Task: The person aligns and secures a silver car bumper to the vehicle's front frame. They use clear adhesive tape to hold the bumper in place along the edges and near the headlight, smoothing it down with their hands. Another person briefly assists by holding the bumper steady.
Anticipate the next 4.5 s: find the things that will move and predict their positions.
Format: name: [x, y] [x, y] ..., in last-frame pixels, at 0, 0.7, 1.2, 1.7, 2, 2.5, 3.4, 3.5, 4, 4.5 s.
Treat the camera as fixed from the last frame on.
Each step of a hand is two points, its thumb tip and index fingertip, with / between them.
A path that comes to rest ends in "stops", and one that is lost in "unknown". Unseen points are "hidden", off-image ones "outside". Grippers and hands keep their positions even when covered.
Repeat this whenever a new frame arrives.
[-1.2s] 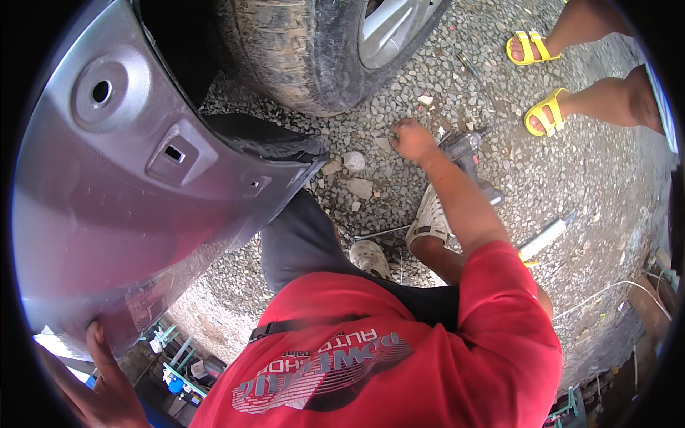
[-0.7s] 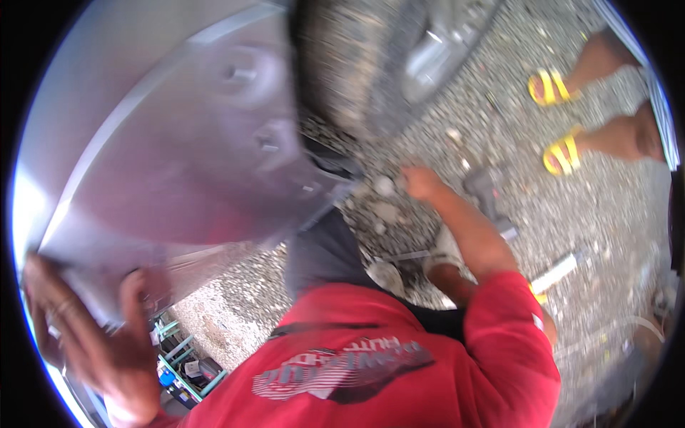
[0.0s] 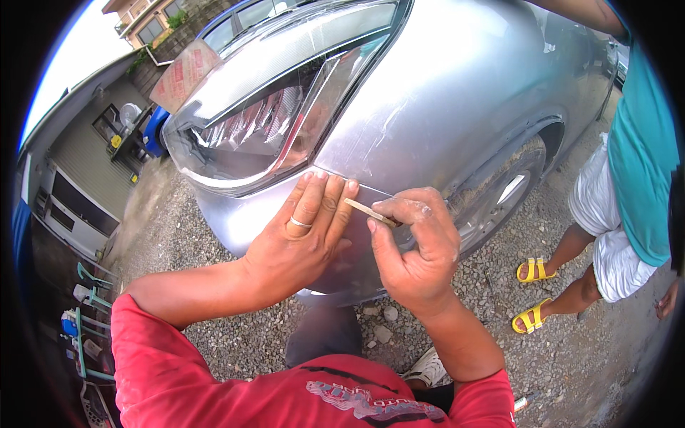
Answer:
small flat tan piece of sandpaper: [370, 212] [367, 224] [390, 296] [397, 318] [388, 320] [522, 366] hidden hidden hidden hidden
left hand: [339, 243]/[343, 188] [334, 257]/[334, 201] [378, 301]/[379, 290] [398, 316]/[387, 320] [387, 315]/[375, 322] [332, 268]/[316, 237] [346, 235]/[313, 166] [346, 236]/[314, 168] [338, 227]/[302, 158] [326, 222]/[295, 146]
right hand: [378, 221]/[380, 210] [372, 232]/[371, 222] [392, 299]/[399, 290] [397, 328]/[402, 336] [389, 337]/[394, 341] [517, 370]/[508, 369] outside outside outside [425, 407]/[422, 411]

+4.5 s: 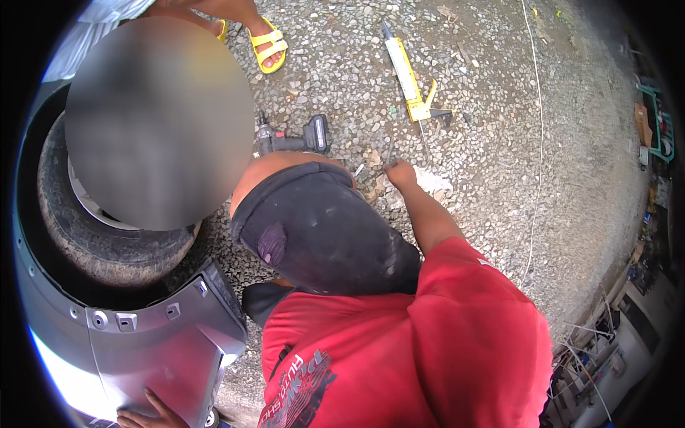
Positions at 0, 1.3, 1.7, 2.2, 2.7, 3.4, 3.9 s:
thin gray flexible strip: [389, 165] [240, 309] [258, 283] [291, 279] [343, 401] [161, 397] [137, 366]
left hand: [146, 389]/[121, 412] [251, 320]/[245, 314] [269, 286]/[274, 278] [285, 283]/[293, 277] [342, 425]/[342, 409] [170, 414]/[178, 413] outside/[167, 420]
right hand: [385, 167]/[394, 167] [243, 302]/[239, 294] [278, 294]/[259, 280] [296, 285]/[288, 277] [353, 393]/[353, 393] [156, 391]/[150, 376] [144, 379]/[139, 364]

